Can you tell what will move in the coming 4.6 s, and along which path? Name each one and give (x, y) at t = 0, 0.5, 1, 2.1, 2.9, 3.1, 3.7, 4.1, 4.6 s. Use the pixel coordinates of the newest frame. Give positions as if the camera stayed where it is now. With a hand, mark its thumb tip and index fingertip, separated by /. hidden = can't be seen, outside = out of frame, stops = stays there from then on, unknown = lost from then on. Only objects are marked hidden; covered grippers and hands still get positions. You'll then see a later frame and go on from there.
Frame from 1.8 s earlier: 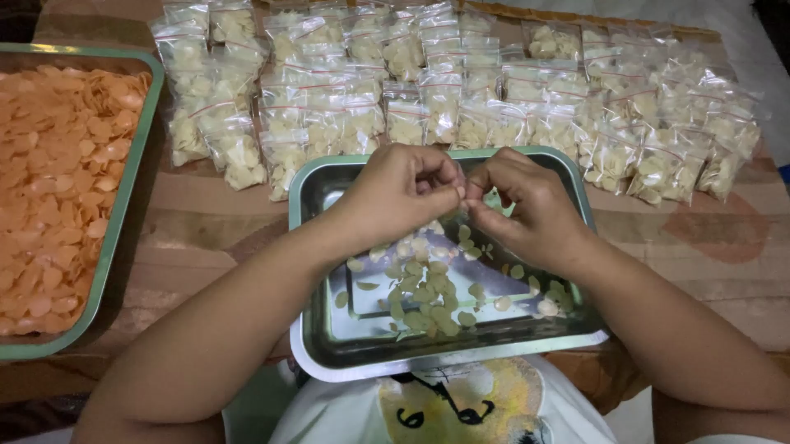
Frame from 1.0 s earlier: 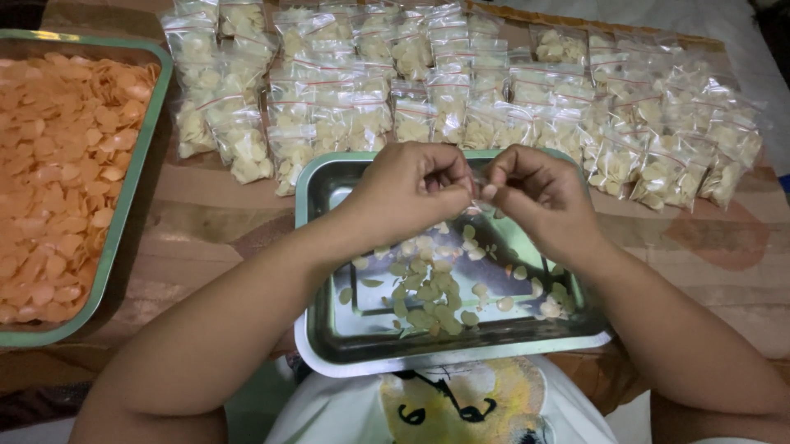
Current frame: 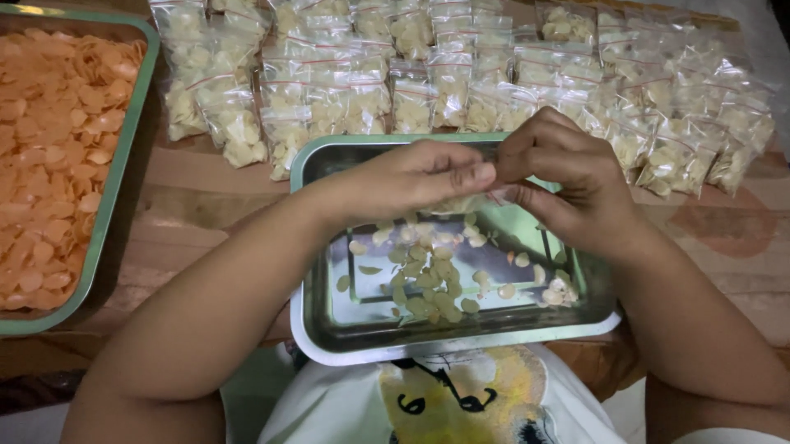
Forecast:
small zip bag of pale crackers: (459, 200) (468, 214) (445, 160) (447, 171) (456, 176) (454, 178) (456, 204) (465, 214) (468, 212)
handful of pale cracker pieces: (558, 291) (558, 291) (556, 286) hidden hidden hidden hidden (503, 184) (504, 170)
left hand: (488, 174)/(481, 205) (492, 191)/(486, 218) (465, 116)/(480, 147) (469, 133)/(479, 159) (473, 144)/(482, 163) (478, 146)/(475, 171) (481, 202)/(493, 195) (489, 213)/(498, 201) (486, 209)/(494, 207)
right hand: (490, 193)/(486, 181) (490, 189)/(488, 186) (585, 274)/(537, 253) (522, 320)/(499, 289) (515, 312)/(544, 326) (506, 306)/(537, 317) (551, 115)/(562, 156) (534, 56)/(547, 121) (538, 61)/(547, 126)

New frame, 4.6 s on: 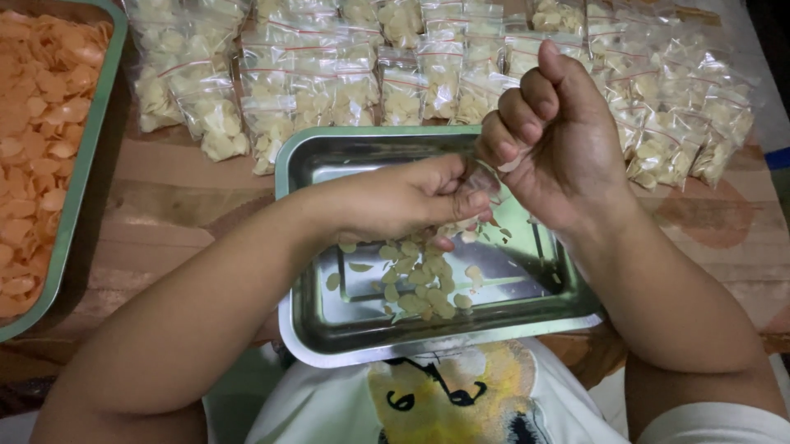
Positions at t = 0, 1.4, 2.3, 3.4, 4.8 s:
small zip bag of pale crackers: (467, 207) (462, 202) (445, 158) (450, 166) (449, 168)
left hand: (487, 204)/(493, 201) (487, 180)/(506, 163) (463, 129)/(476, 126) (463, 149)/(478, 140) (472, 142)/(485, 142)
right hand: (542, 51)/(551, 119) (557, 61)/(520, 80) (503, 198)/(513, 206) (492, 149)/(487, 147) (513, 133)/(507, 134)

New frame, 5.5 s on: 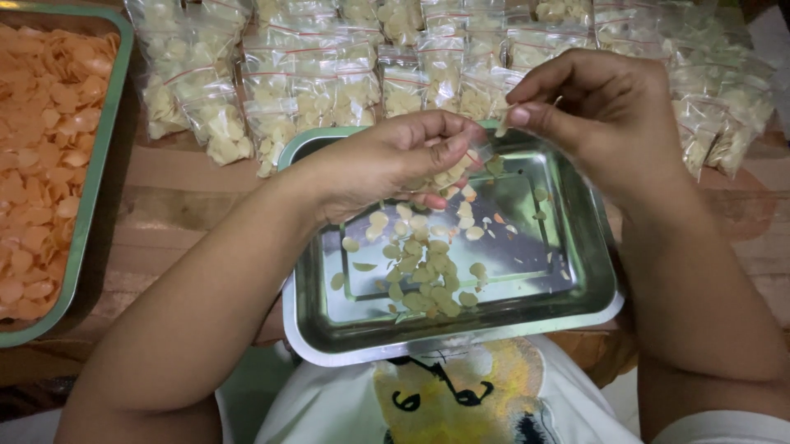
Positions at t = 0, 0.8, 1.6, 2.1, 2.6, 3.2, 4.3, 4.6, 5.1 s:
small zip bag of pale crackers: (452, 168) (480, 110) outside outside outside outside outside outside outside
left hand: (474, 146)/(489, 144) (451, 95)/(465, 106) (446, 73)/(458, 84) (445, 89)/(463, 93) (448, 95)/(461, 103) (442, 100)/(458, 106) stops
right hand: (505, 118)/(516, 103) (501, 128)/(504, 120) outside outside (531, 3)/(522, 10) outside outside outside (546, 10)/(549, 22)

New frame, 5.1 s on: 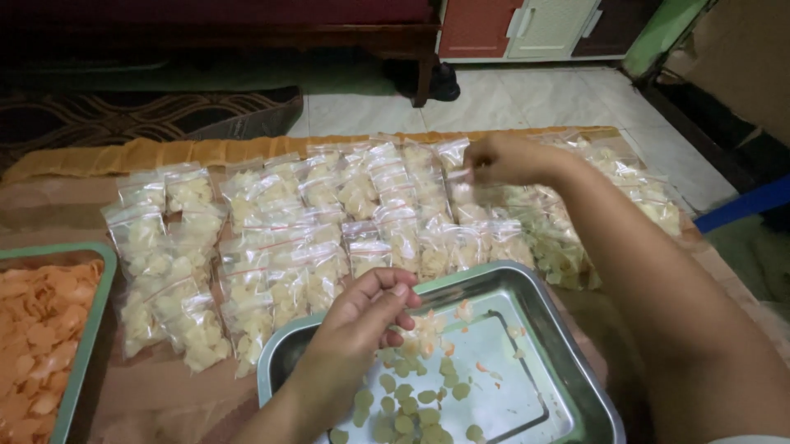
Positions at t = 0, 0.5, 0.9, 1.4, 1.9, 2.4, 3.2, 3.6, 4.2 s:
small zip bag of pale crackers: (468, 206) (468, 206) (442, 205) (438, 197) (438, 185) (436, 186) (433, 205) stops
right hand: (471, 179)/(476, 187) (470, 165)/(456, 156) (447, 201)/(442, 208) (449, 176)/(443, 177) (448, 153)/(439, 154) (445, 156)/(434, 157) (425, 220)/(418, 208) (448, 178)/(445, 180) (435, 176)/(435, 178)

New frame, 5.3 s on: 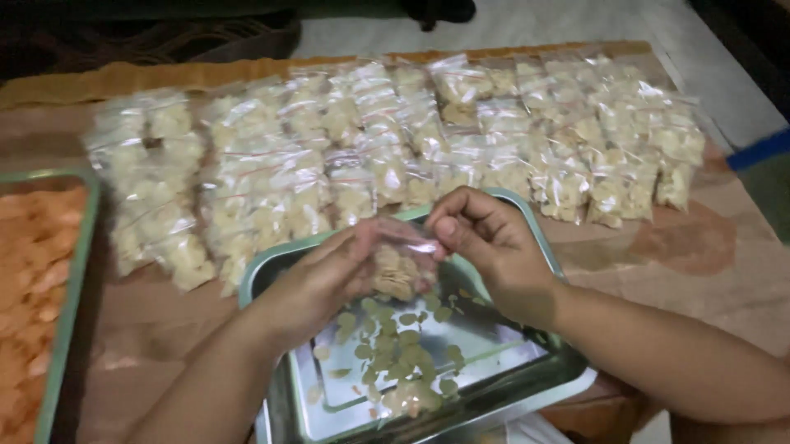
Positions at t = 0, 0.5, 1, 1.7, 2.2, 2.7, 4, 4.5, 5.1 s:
small zip bag of pale crackers: (400, 263) (392, 271) (389, 272) (380, 263) (391, 269) (390, 272) (394, 274) (397, 278) (351, 211)
left hand: (373, 220)/(426, 245) (375, 225)/(441, 268) (387, 239)/(442, 261) (381, 223)/(416, 216) (387, 223)/(428, 262) (386, 228)/(433, 259) (386, 233)/(428, 269) (393, 245)/(433, 258) (330, 198)/(370, 191)
right hand: (439, 225)/(430, 230) (441, 224)/(439, 234) (434, 225)/(431, 233) (425, 246)/(408, 222) (425, 245)/(418, 216) (425, 246)/(420, 226) (435, 243)/(435, 241) (426, 254)/(423, 251) (414, 285)/(405, 279)

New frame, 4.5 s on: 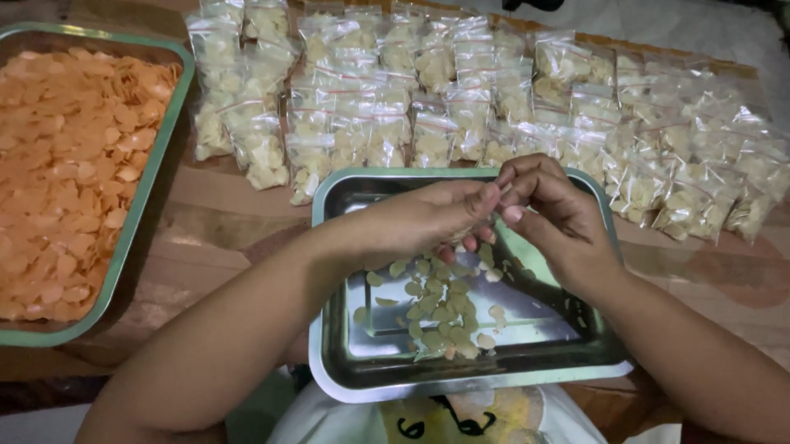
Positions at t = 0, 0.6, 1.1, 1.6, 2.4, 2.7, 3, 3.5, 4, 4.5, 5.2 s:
small zip bag of pale crackers: (472, 224) (450, 145) (452, 148) (448, 147) (445, 152) (443, 150) (445, 149) (453, 148) (452, 154) stops
left hand: (499, 182)/(506, 217) (446, 121)/(467, 133) (447, 120)/(466, 135) (443, 115)/(464, 134) (445, 112)/(463, 136) (445, 112)/(465, 137) (444, 113)/(462, 137) (445, 122)/(470, 128) (445, 123)/(466, 144) stops
right hand: (505, 209)/(501, 207) (471, 242)/(464, 234) (472, 234)/(467, 233) (485, 238)/(480, 228) (494, 222)/(494, 210) (471, 221)/(469, 216) (451, 229)/(454, 224) (533, 194)/(520, 187) (495, 244)/(464, 230) (512, 228)/(489, 214) (479, 236)/(460, 221)

